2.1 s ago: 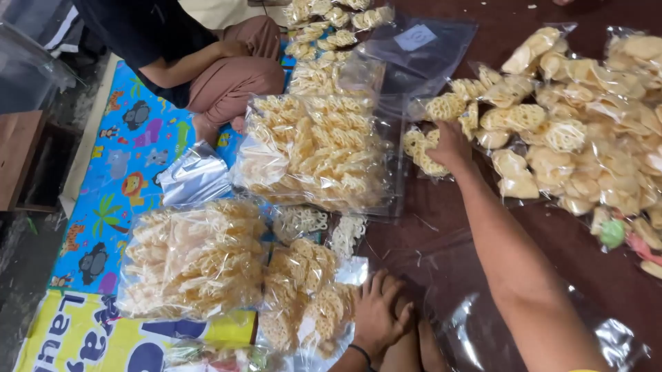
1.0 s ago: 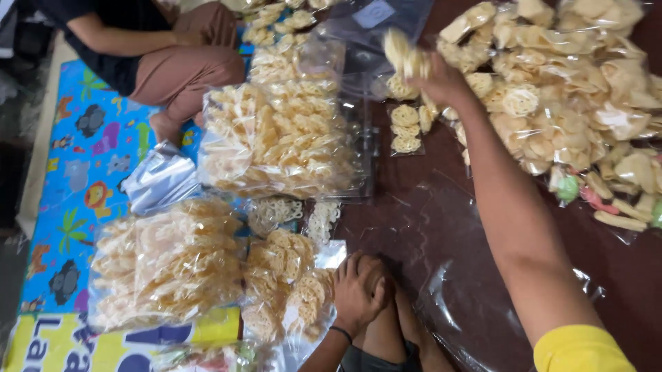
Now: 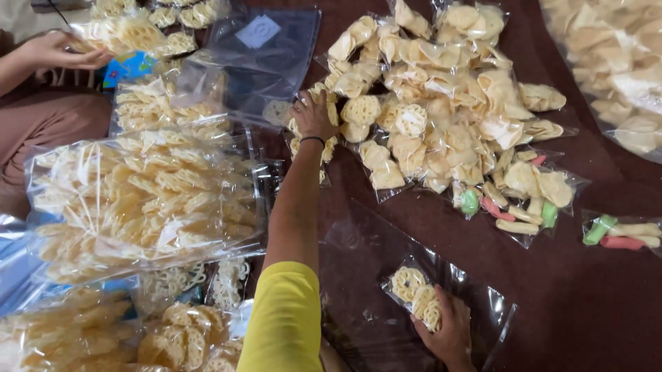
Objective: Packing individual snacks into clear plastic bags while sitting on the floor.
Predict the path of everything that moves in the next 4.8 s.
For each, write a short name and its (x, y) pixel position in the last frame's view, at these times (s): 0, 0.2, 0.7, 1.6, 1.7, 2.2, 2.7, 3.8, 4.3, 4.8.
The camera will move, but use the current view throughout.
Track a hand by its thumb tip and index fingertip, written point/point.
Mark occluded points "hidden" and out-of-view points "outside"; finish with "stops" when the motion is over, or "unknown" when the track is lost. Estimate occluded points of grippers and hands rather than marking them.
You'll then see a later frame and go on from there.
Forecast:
large clear plastic bag: (414, 295) (414, 295) (369, 342) (434, 315) (434, 316) (443, 334) (437, 315) (442, 296) (441, 308) (461, 337)
small packet of lattice crackers: (418, 297) (412, 291) (453, 294) (554, 343) (575, 360) (590, 370) outside outside outside outside
small packet of lattice crackers: (327, 106) (326, 135) (326, 193) stops
left hand: (344, 128)/(320, 88) (338, 154)/(315, 118) (408, 343)/(380, 302) outside outside outside (475, 368)/(478, 360) (467, 346)/(465, 336) (478, 352)/(480, 342) outside
right hand: (416, 318)/(437, 287) (408, 310)/(431, 282) (436, 319)/(466, 289) (538, 368)/(566, 358) outside outside outside outside outside outside

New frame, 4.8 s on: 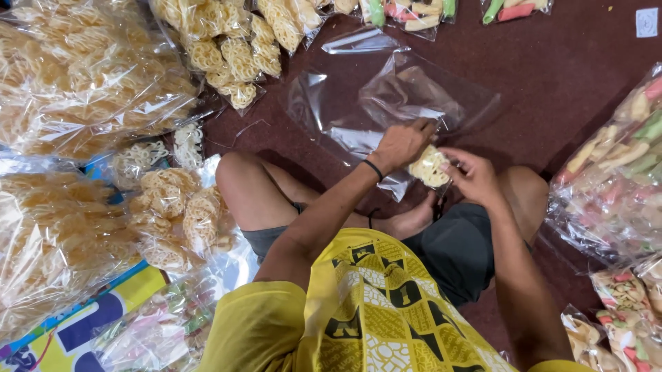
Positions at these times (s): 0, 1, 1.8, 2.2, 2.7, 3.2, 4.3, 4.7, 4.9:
large clear plastic bag: (383, 103) (354, 111) (329, 129) (338, 119) (336, 112) (346, 112) (352, 113) (394, 140) (388, 139)
small packet of lattice crackers: (430, 165) (381, 122) (326, 101) (332, 71) (323, 53) (330, 48) (334, 55) (365, 67) (365, 67)
left hand: (430, 138)/(430, 131) (395, 175)/(390, 173) (373, 186)/(367, 189) (374, 189)/(368, 195) (381, 190)/(378, 195) (382, 187)/(382, 194) (329, 112)/(305, 90) (271, 42)/(229, 34) (263, 39)/(216, 23)
right hand: (442, 168)/(439, 150) (403, 138)/(407, 133) (333, 121)/(346, 109) (342, 91)/(357, 102) (332, 74)/(341, 64) (341, 67)/(352, 75) (349, 82)/(358, 80) (401, 144)/(397, 124) (396, 154)/(391, 127)

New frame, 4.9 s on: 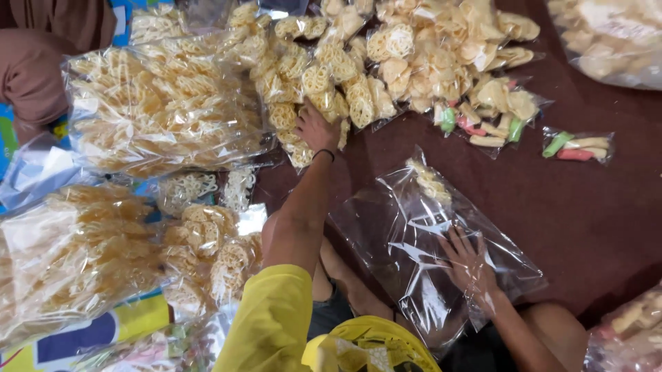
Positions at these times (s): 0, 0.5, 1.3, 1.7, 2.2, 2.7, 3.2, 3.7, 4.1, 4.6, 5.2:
large clear plastic bag: (434, 246) (429, 220) (436, 241) (440, 232) (434, 237) (439, 237) (428, 226) (418, 224) (422, 219) (422, 214) (430, 224)
small packet of lattice crackers: (324, 93) (368, 173) (561, 342) outside outside (529, 350) (500, 322) (444, 253) (475, 252) (432, 237) (410, 187)
left hand: (340, 119)/(305, 97) (390, 196)/(354, 175) (489, 320)/(499, 280) (454, 297)/(452, 285) (468, 298)/(458, 293) (471, 292)/(465, 286) (461, 273)/(455, 269) (479, 290)/(475, 285) (471, 289)/(463, 279) (407, 259)/(407, 263) (409, 272)/(409, 286)
right hand: (439, 263)/(441, 236) (433, 240)/(433, 210) (567, 345)/(585, 326) outside (590, 371)/outside (535, 345)/(552, 341) (512, 314)/(520, 311) (463, 279)/(468, 266) (475, 257)/(489, 253) (433, 248)/(448, 238) (407, 208)/(413, 197)

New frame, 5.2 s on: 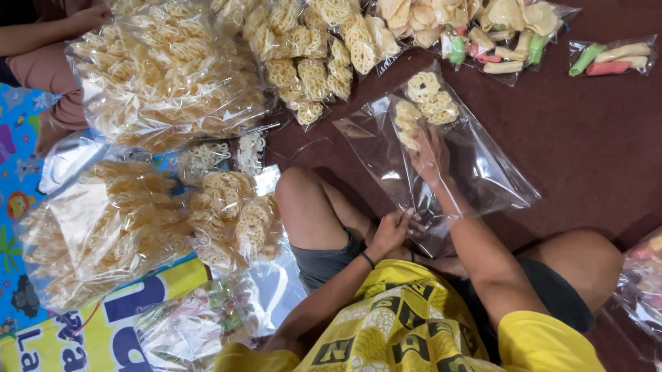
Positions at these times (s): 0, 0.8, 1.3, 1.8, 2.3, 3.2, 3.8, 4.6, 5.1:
large clear plastic bag: (434, 160) (432, 163) (428, 169) (440, 179) (425, 167) (416, 177) (419, 172) (405, 160) (412, 167)
small packet of lattice crackers: (432, 98) (415, 116) (417, 114) (413, 118) (407, 117) (404, 133) (403, 130) (393, 114) (412, 120)
small packet of lattice crackers: (409, 124) (392, 140) (391, 137) (391, 148) (384, 145) (371, 148) (377, 138) (372, 121) (388, 126)
left hand: (415, 209)/(417, 224) (379, 165)/(378, 164) (383, 156)/(382, 158) (384, 165)/(383, 167) (392, 169)/(390, 170) (369, 165)/(373, 157) (374, 167)/(375, 170) (350, 168)/(361, 178) (364, 168)/(332, 163)
right hand: (412, 149)/(416, 136) (420, 138)/(436, 126) (425, 142)/(454, 125) (428, 144)/(437, 138) (420, 141)/(445, 133) (425, 162)/(423, 164) (395, 153)/(414, 130) (384, 131)/(411, 113) (401, 138)/(427, 118)

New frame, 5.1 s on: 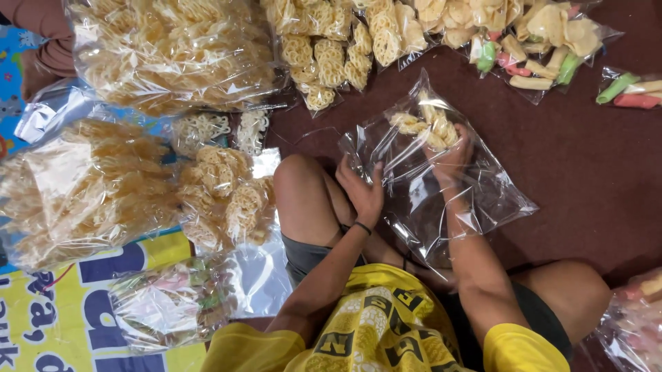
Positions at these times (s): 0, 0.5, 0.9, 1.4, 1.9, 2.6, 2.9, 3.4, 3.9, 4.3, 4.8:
large clear plastic bag: (434, 176) (451, 180) (461, 178) (457, 167) (442, 173) (433, 168) (432, 161) (448, 162) (461, 161) stops
small packet of lattice crackers: (438, 121) (442, 119) (436, 116) (448, 109) (435, 120) (420, 107) (434, 94) (450, 95) stops
small packet of lattice crackers: (416, 127) (427, 131) (421, 125) (430, 114) (419, 129) (403, 115) (417, 100) (432, 102) stops
small packet of lattice crackers: (329, 62) (329, 62) (329, 62) (329, 62) (329, 62) (329, 62) (329, 62) (329, 62) (334, 57) (378, 161) (419, 238)
left hand: (380, 165)/(346, 154) (410, 123)/(392, 129) (420, 152)/(411, 144) (407, 144)/(390, 134) (430, 177)/(413, 142) (424, 174)/(410, 139) (413, 172)/(395, 136) (361, 119)/(344, 85) (329, 79)/(327, 64) (333, 152)/(340, 164) (414, 204)/(390, 198)
right hand: (422, 138)/(455, 122) (425, 143)/(457, 130) (423, 136)/(457, 122) (435, 127)/(464, 127) (441, 157)/(457, 133) (425, 137)/(438, 129) (438, 124)/(451, 122) (467, 221)/(468, 201) (502, 268)/(513, 249) (434, 223)/(481, 178) (440, 265)/(424, 256)

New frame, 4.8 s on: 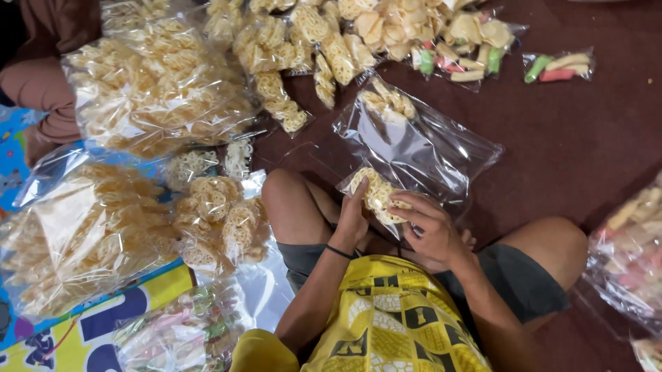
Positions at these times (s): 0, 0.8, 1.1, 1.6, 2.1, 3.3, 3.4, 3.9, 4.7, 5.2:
large clear plastic bag: (419, 145) (419, 144) (418, 145) (411, 144) (400, 139) (398, 160) (404, 161) (401, 151) (436, 161) (440, 169)
small packet of lattice crackers: (379, 196) (536, 209) (499, 208) (451, 183) (411, 145) (369, 128) (369, 123) (373, 107) (388, 114) (388, 114)
left hand: (367, 167)/(354, 179) (462, 211)/(452, 182) (449, 193)/(443, 192) (446, 185)/(454, 183) (442, 183)/(448, 185) (406, 210)/(397, 218) (401, 209)/(394, 217) (401, 200)/(396, 209) (353, 136)/(335, 135) (328, 88)/(316, 94)
right hand: (403, 220)/(385, 210) (552, 222)/(566, 211) (511, 210)/(523, 204) (455, 196)/(462, 182) (410, 161)/(424, 149) (376, 147)/(385, 151) (380, 142)/(386, 141) (390, 135)/(394, 131) (478, 176)/(483, 151) (502, 164)/(521, 140)

